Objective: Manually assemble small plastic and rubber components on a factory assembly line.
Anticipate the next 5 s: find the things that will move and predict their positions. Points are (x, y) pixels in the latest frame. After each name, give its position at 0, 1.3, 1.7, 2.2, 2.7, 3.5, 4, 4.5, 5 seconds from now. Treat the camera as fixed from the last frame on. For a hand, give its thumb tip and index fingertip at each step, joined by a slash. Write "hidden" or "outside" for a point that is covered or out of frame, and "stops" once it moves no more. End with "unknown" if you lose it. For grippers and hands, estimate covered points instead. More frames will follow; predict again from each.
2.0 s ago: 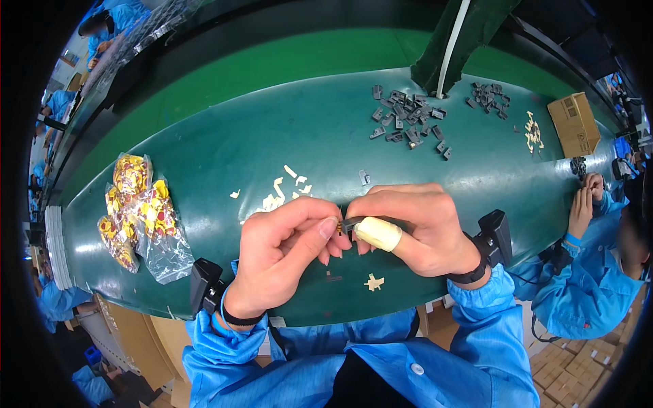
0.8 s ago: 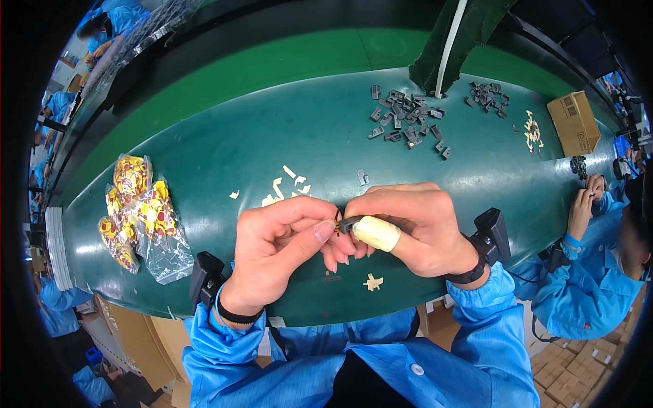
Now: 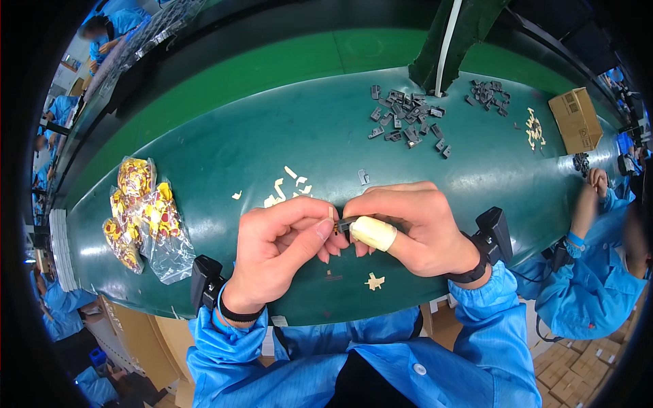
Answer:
dark gray plastic housing: (347, 222) (357, 206) (342, 241) (335, 232) (337, 240) (342, 251) (334, 236) (337, 223) (343, 208)
black and amber adhesive strip: (336, 225) (345, 204) (329, 239) (326, 229) hidden hidden hidden hidden hidden
left hand: (325, 225)/(338, 218) (269, 205)/(272, 200) (319, 248)/(333, 249) (324, 246)/(325, 247) (333, 258)/(321, 241) (329, 262)/(328, 246) (313, 236)/(332, 209) (329, 225)/(329, 210) (339, 242)/(332, 202)
right hand: (360, 228)/(346, 221) (375, 213)/(360, 202) (353, 243)/(343, 231) (360, 241)/(342, 220) (347, 242)/(341, 228) (347, 255)/(343, 239) (349, 236)/(345, 240) (354, 225)/(347, 237) (363, 211)/(354, 220)

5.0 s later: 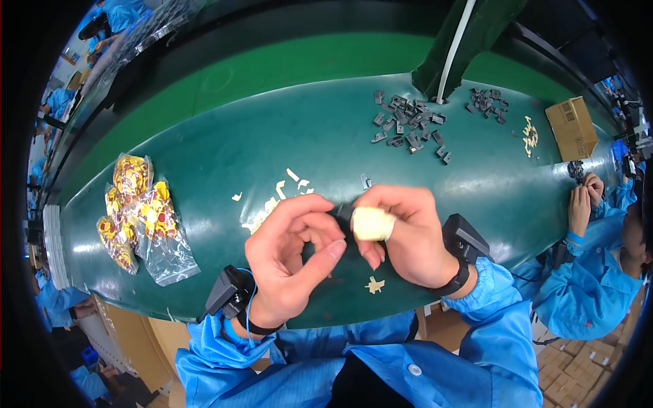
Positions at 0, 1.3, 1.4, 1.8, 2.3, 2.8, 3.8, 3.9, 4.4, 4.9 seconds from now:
black and amber adhesive strip: hidden hidden hidden hidden hidden (376, 258) (374, 261) (374, 261) (351, 249) (324, 235)
left hand: (342, 246)/(335, 206) (356, 291)/(368, 281) (357, 288)/(365, 279) (362, 281)/(379, 265) (361, 279)/(373, 267) (362, 264)/(373, 252) (363, 266)/(371, 259) (363, 266)/(371, 259) (327, 226)/(324, 217) (312, 232)/(315, 222)
right hand: (366, 215)/(356, 224) (392, 145)/(381, 138) (394, 139)/(388, 142) (390, 148)/(380, 134) (385, 143)/(379, 142) (383, 143)/(375, 140) (381, 143)/(375, 141) (381, 143)/(375, 141) (362, 209)/(345, 205) (370, 185)/(366, 183)

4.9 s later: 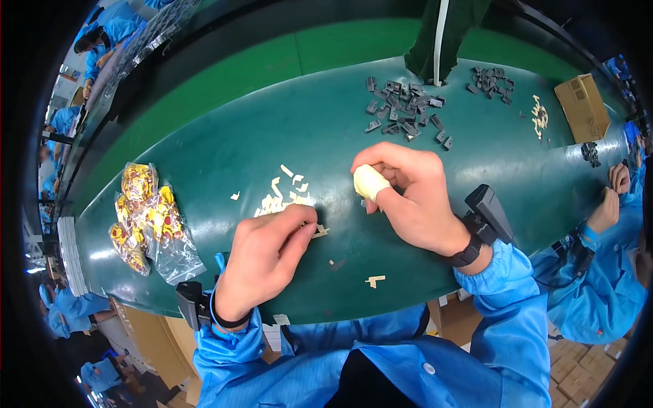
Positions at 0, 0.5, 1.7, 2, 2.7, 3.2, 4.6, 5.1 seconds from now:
black and amber adhesive strip: (320, 232) (327, 230) (332, 226) (333, 224) (331, 224) (329, 223) (330, 224) (336, 213)
left hand: (309, 229)/(312, 218) (315, 241)/(313, 231) (329, 229)/(330, 218) (325, 230)/(333, 221) (324, 230)/(330, 222) (322, 226)/(329, 223) (323, 233)/(325, 222) (314, 240)/(318, 215)
right hand: (366, 178)/(361, 176) (369, 181)/(356, 175) (349, 225)/(343, 218) (350, 232)/(344, 225) (348, 228)/(345, 228) (343, 233)/(338, 225) (351, 221)/(341, 214) (363, 216)/(348, 221)

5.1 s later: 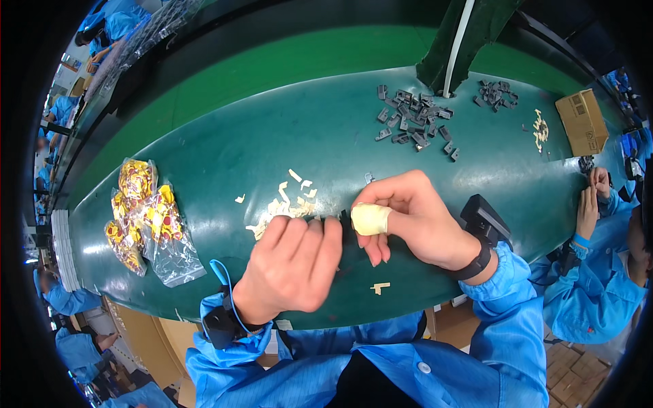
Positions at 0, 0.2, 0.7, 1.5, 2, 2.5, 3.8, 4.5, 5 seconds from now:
dark gray plastic housing: hidden hidden (371, 218) (371, 218) (371, 218) hidden (353, 221) stops
black and amber adhesive strip: (346, 218) (350, 220) (357, 213) (405, 161) (410, 138) (383, 178) (368, 218) stops
left hand: (322, 245)/(329, 220) (332, 254)/(337, 225) (322, 234)/(325, 218) (298, 218)/(295, 218) (321, 222)/(327, 208) (354, 232)/(356, 223) (349, 234)/(347, 207) stops
right hand: (372, 223)/(358, 227) (367, 224)/(355, 230) (364, 222)/(355, 222) (408, 177)/(402, 162) (415, 156)/(408, 151) (394, 185)/(387, 179) (377, 231)/(374, 219) stops

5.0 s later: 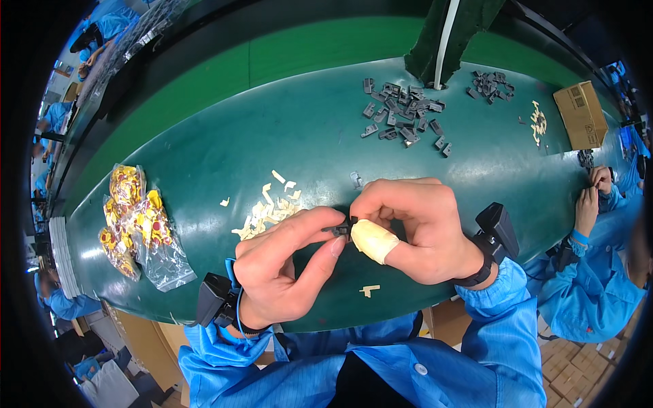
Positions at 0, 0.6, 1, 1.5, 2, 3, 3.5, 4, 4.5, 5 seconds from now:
dark gray plastic housing: (337, 230) (334, 233) (318, 212) (329, 219) (325, 221) (335, 226) (332, 228) (328, 229) (325, 231) (330, 226)
black and amber adhesive strip: (353, 220) (347, 227) (332, 207) hidden hidden (328, 220) (304, 230) (311, 225) (312, 222) (320, 209)
left hand: (335, 241)/(334, 214) (333, 244)/(337, 219) (316, 226)/(319, 205) (313, 230)/(326, 216) (294, 237)/(313, 219) (317, 225)/(323, 221) (293, 223)/(299, 224) (299, 215)/(306, 221) (298, 218)/(306, 226) (269, 206)/(274, 208)
right hand: (367, 236)/(359, 224) (361, 240)/(357, 229) (364, 226)/(363, 221) (343, 234)/(335, 218) (331, 243)/(322, 219) (353, 235)/(335, 216) (332, 244)/(332, 241) (336, 243)/(340, 245) (341, 242)/(340, 249) (340, 230)/(331, 217)

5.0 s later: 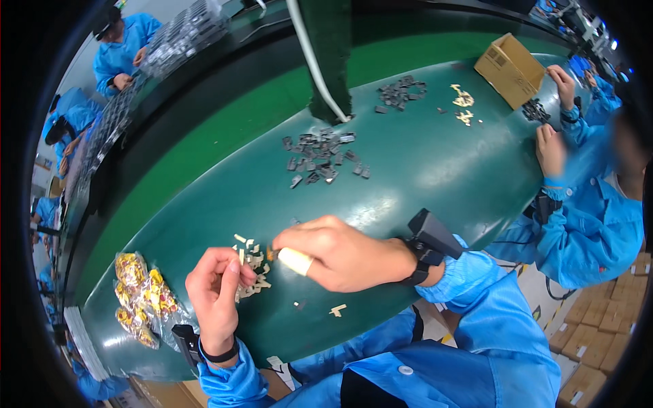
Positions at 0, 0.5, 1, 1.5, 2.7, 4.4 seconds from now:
dark gray plastic housing: (277, 264) (283, 259) (287, 279) (285, 264) (291, 289) (288, 266)
black and amber adhesive strip: (270, 254) (275, 260) (281, 279) (277, 258) hidden hidden
left hand: (237, 260)/(241, 261) (253, 276)/(258, 270) (276, 288)/(280, 288) (270, 286)/(261, 274) (291, 303)/(288, 291) (285, 273)/(278, 262)
right hand: (290, 266)/(281, 258) (296, 261)/(282, 252) (299, 278)/(289, 272) (298, 266)/(292, 258) (300, 294)/(300, 287) (297, 267)/(290, 263)

